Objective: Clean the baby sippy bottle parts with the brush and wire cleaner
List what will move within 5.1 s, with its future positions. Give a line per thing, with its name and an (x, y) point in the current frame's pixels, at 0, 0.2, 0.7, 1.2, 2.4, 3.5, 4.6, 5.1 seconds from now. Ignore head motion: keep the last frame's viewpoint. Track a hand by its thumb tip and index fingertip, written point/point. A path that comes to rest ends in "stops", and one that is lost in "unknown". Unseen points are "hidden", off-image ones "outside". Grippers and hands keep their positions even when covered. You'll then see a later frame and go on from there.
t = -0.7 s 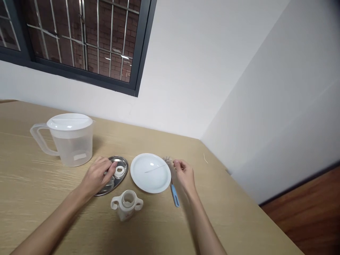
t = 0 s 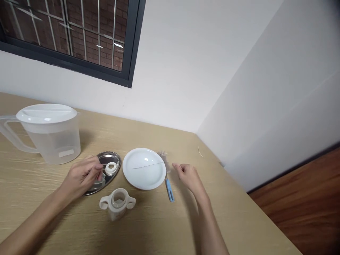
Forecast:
blue-handled bottle brush: (167, 176) (166, 176) (171, 166) (181, 153) (160, 155) (143, 175) (138, 177) (141, 175)
sippy bottle with white handles: (118, 203) (118, 203) (118, 204) (118, 204) (104, 161) (105, 164) stops
left hand: (101, 165)/(99, 179) (110, 190)/(114, 178) (109, 222)/(124, 187) (109, 221)/(124, 193) (106, 167)/(105, 154) (100, 167)/(108, 157) (96, 169)/(111, 160) (99, 169)/(111, 160)
right hand: (173, 164)/(180, 177) (166, 182)/(176, 186) (174, 169)/(177, 175) (185, 158)/(188, 160) (169, 167)/(169, 164) (156, 181)/(154, 179) (153, 184)/(150, 180) (155, 180)/(155, 188)

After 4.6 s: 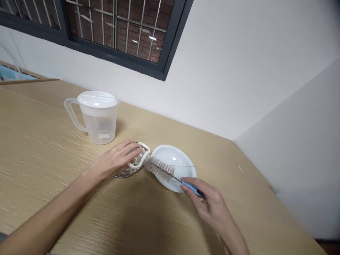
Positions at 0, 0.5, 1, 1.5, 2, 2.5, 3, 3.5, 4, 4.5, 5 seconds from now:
blue-handled bottle brush: (173, 176) (175, 175) (172, 167) (171, 170) (167, 166) (167, 165) (168, 166) (165, 164) (168, 168) (164, 165) (164, 164)
sippy bottle with white handles: (137, 156) (137, 155) (134, 152) (135, 152) (133, 151) (132, 146) (133, 147) (131, 148) (134, 147) (130, 146) (131, 146)
left hand: (129, 155)/(143, 151) (132, 156)/(144, 150) (129, 153)/(138, 145) (128, 153)/(139, 145) (125, 152)/(135, 144) (126, 149)/(137, 141) (126, 148)/(137, 142) (128, 150)/(137, 143) (126, 148)/(139, 142) (123, 147)/(135, 141) (121, 147)/(135, 140)
right hand: (185, 187)/(181, 182) (189, 184)/(185, 192) (192, 182)/(191, 176) (190, 180)/(188, 179) (190, 181)/(190, 173) (190, 180)/(188, 172) (190, 179)/(192, 167) (193, 181)/(193, 175) (193, 180)/(193, 187) (188, 182)/(188, 178) (184, 181)/(186, 175)

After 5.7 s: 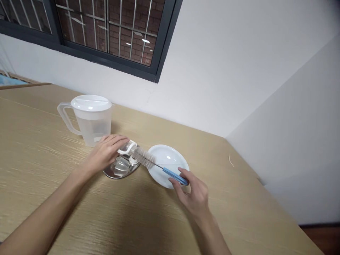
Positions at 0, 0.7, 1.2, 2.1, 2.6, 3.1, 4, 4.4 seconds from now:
right hand: (176, 177)/(178, 173) (181, 177)/(180, 182) (180, 178)/(180, 173) (179, 177)/(179, 174) (177, 176)/(179, 168) (180, 177)/(180, 172) (178, 179)/(181, 174) (180, 175)/(181, 178)

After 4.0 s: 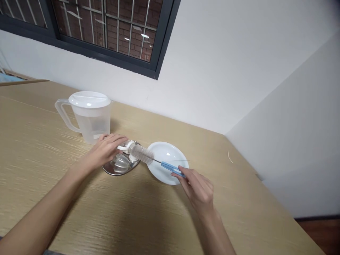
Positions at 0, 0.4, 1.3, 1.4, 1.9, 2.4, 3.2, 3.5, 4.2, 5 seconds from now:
blue-handled bottle brush: (155, 160) (159, 162) (159, 162) (159, 162) (157, 164) (160, 164) (159, 165) (160, 165) (159, 166) (163, 165)
right hand: (177, 175)/(180, 169) (179, 171)/(180, 174) (176, 175)/(177, 170) (176, 174)/(177, 172) (170, 174)/(172, 167) (176, 173)/(176, 169) (175, 175)/(174, 173) (173, 175)/(175, 171) (178, 176)/(177, 174) (176, 171)/(177, 180)

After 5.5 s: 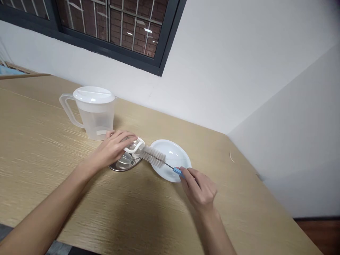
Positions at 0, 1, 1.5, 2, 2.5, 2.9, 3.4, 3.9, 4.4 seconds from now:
left hand: (123, 144)/(138, 140) (123, 142)/(137, 138) (124, 142)/(136, 138) (119, 141)/(133, 135) (122, 143)/(136, 136) (126, 144)/(138, 137) (125, 144)/(140, 139) (126, 145)/(134, 147) (131, 149)/(139, 148)
right hand: (183, 171)/(181, 169) (181, 173)/(177, 164) (173, 175)/(172, 168) (173, 175)/(172, 170) (177, 174)/(176, 167) (177, 172)/(174, 169) (177, 172)/(176, 174) (180, 172)/(181, 169) (185, 173)/(183, 174)

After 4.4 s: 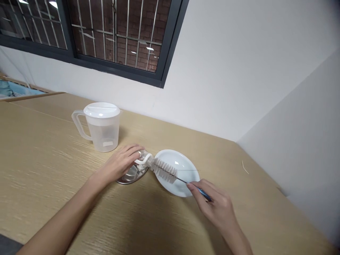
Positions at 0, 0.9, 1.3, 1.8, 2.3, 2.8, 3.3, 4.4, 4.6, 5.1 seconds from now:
blue-handled bottle brush: (177, 178) (179, 178) (181, 179) (232, 163) (229, 164) (230, 163) (235, 163) (236, 162) (236, 162) (217, 163)
sippy bottle with white handles: (141, 158) (141, 160) (140, 159) (135, 147) (131, 144) (134, 145) (149, 150) (172, 156) (170, 155) (160, 174)
left hand: (135, 160)/(143, 160) (134, 159)/(142, 158) (132, 158)/(141, 154) (135, 152)/(126, 149) (132, 146)/(124, 132) (134, 150)/(126, 136) (144, 155)/(149, 149) (163, 154)/(178, 170) (160, 151)/(175, 163) (162, 182)/(150, 153)
right hand: (192, 186)/(190, 188) (192, 185)/(190, 189) (195, 185)/(192, 188) (242, 172)/(228, 175) (239, 171)/(225, 175) (241, 172)/(225, 178) (246, 173)/(228, 180) (249, 173)/(228, 177) (249, 173)/(227, 176) (227, 171)/(215, 174)

